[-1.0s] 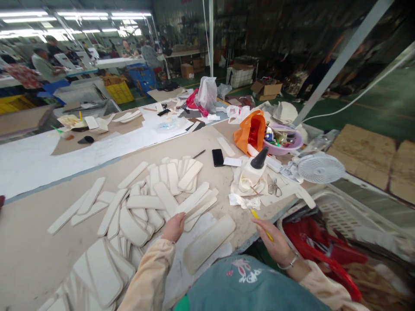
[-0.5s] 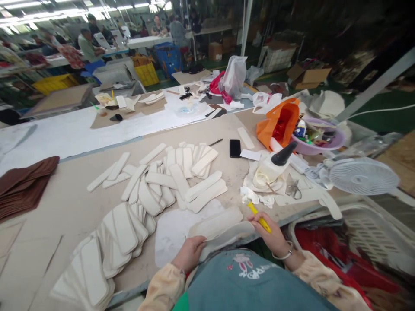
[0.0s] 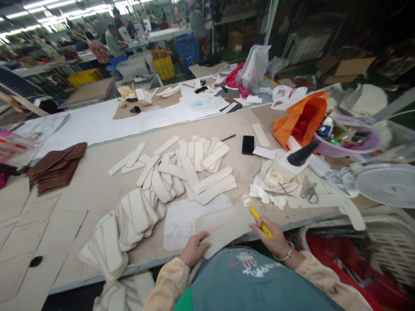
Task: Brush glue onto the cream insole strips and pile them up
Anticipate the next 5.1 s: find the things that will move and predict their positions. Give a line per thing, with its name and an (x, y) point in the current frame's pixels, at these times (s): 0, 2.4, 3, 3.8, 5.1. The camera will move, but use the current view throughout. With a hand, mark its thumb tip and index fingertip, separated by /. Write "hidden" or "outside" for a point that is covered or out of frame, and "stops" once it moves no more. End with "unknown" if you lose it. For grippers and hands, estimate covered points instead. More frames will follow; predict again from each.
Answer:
yellow-handled glue brush: (259, 220) (246, 205) (256, 199) stops
cream insole strip: (228, 233) (217, 202) (214, 203) (215, 205) (217, 208)
right hand: (253, 226)/(261, 230) (239, 211)/(245, 207) (247, 210)/(257, 207) (249, 207)/(256, 207) (250, 207)/(259, 205)

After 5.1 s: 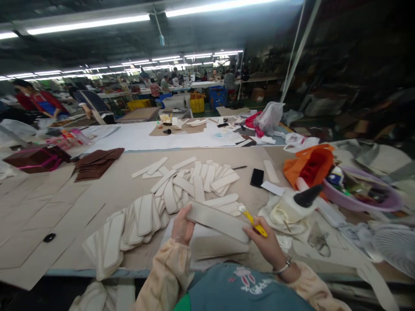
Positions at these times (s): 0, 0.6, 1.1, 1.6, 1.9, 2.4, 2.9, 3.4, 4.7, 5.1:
yellow-handled glue brush: (254, 222) (260, 223) (252, 234) (220, 243) (251, 238) (271, 254) (268, 249) (269, 262) (267, 256) (302, 227)
cream insole strip: (219, 221) (223, 235) (223, 247) (227, 246) (222, 246) (222, 256) (212, 174) (213, 180) stops
beige backing piece: (219, 246) (219, 246) (219, 246) (219, 246) (222, 248) (222, 256) (210, 175) hidden hidden hidden
left hand: (192, 207)/(191, 204) (202, 229)/(199, 234) (208, 246)/(202, 251) (208, 245)/(204, 252) (208, 245)/(204, 252) (207, 245)/(200, 248) (201, 176)/(200, 182) (209, 198)/(207, 195) (205, 254)/(208, 237) (203, 255)/(206, 237)
right hand: (248, 228)/(257, 229) (253, 228)/(259, 228) (247, 241)/(246, 242) (219, 255)/(217, 253) (246, 247)/(245, 247) (261, 264)/(265, 264) (258, 260)/(263, 262) (263, 268)/(262, 268) (267, 258)/(267, 252) (299, 224)/(298, 224)

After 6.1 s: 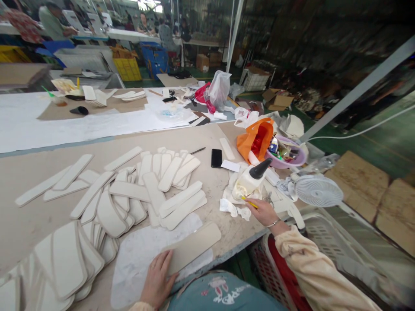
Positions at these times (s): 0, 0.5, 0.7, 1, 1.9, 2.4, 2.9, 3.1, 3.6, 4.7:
yellow-handled glue brush: (249, 201) (254, 198) (240, 216) (219, 243) (204, 244) (224, 237) (193, 260) (207, 249) (230, 233) (252, 238)
left hand: (174, 270)/(174, 250) (173, 275)/(172, 249) (174, 276)/(170, 249) (173, 274)/(169, 248) (174, 272)/(170, 247) (174, 272)/(170, 247) (175, 271)/(170, 247) (174, 271)/(171, 247) (174, 270)/(172, 248) (167, 224)/(167, 217)

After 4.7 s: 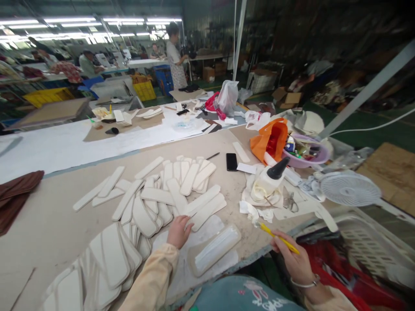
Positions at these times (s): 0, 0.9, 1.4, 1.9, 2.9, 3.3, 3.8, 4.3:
yellow-handled glue brush: (276, 237) hidden hidden (252, 233) (235, 223) (236, 221) (235, 221) (240, 222)
cream insole strip: (202, 201) (204, 198) (252, 270) (229, 260) (217, 249) stops
left hand: (192, 225)/(191, 219) (196, 214)/(197, 214) (223, 287)/(226, 287) (207, 276)/(202, 273) (196, 264)/(192, 259) (196, 263)/(192, 257) (197, 266)/(191, 262) (196, 265)/(192, 262)

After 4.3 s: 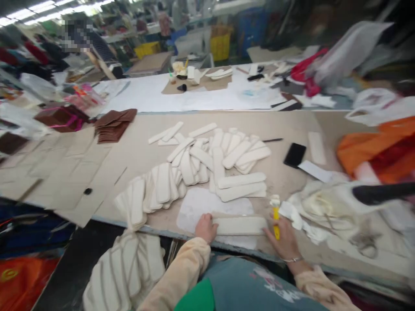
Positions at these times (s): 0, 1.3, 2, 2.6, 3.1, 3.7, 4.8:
yellow-handled glue brush: (276, 219) (305, 254) (303, 254) (304, 232) (297, 238) (303, 244) (356, 281)
cream insole strip: (240, 225) (236, 223) (234, 223) (247, 219) (250, 210) (255, 214) (262, 216)
beige backing piece: (240, 225) (241, 228) (240, 228) (263, 235) (261, 226) (267, 230) (287, 240)
left hand: (216, 225)/(213, 220) (216, 223)/(214, 220) (213, 225)/(213, 223) (261, 221)/(247, 191) (251, 194)/(248, 187) (257, 197)/(253, 190) (257, 199)/(256, 193)
right hand: (267, 229)/(273, 227) (294, 262)/(299, 262) (294, 262)/(298, 261) (289, 247)/(305, 244) (279, 242)/(294, 242) (288, 252)/(303, 249) (338, 296)/(353, 284)

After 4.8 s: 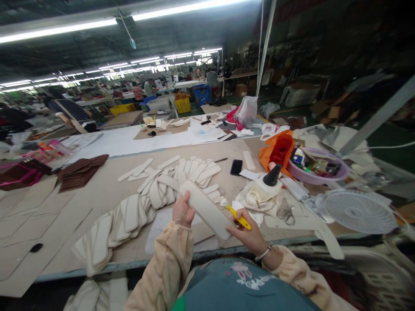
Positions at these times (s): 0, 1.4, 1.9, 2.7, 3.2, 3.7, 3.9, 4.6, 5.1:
yellow-handled glue brush: (237, 217) hidden hidden (217, 221) (204, 233) (205, 234) (195, 232) (204, 226) (219, 226)
cream insole strip: (207, 209) (179, 206) (128, 186) stops
beige backing piece: (207, 209) (165, 202) (123, 182) hidden hidden hidden hidden hidden hidden
left hand: (190, 191)/(189, 188) (159, 197)/(160, 192) (118, 180)/(118, 178) (174, 230)/(175, 220) (184, 245)/(184, 229) (183, 244)/(183, 229) stops

